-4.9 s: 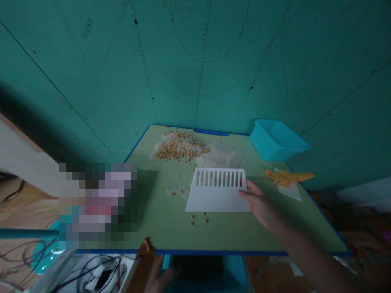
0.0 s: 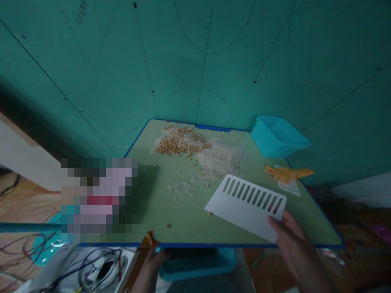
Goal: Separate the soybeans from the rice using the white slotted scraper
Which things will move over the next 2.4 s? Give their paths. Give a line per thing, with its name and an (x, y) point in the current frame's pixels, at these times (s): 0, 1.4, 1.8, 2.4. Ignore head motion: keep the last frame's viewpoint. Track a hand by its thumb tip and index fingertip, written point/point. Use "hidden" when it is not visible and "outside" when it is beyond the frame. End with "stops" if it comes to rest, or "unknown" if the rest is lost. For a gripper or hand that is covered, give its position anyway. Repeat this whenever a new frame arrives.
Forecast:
white slotted scraper: (247, 207) (226, 201) (220, 205) (211, 207)
soybean: (211, 213) (196, 212) (195, 218) (205, 227)
right hand: (267, 214)/(263, 202) (249, 205)/(245, 196) (243, 211)/(238, 203) (235, 216)/(230, 207)

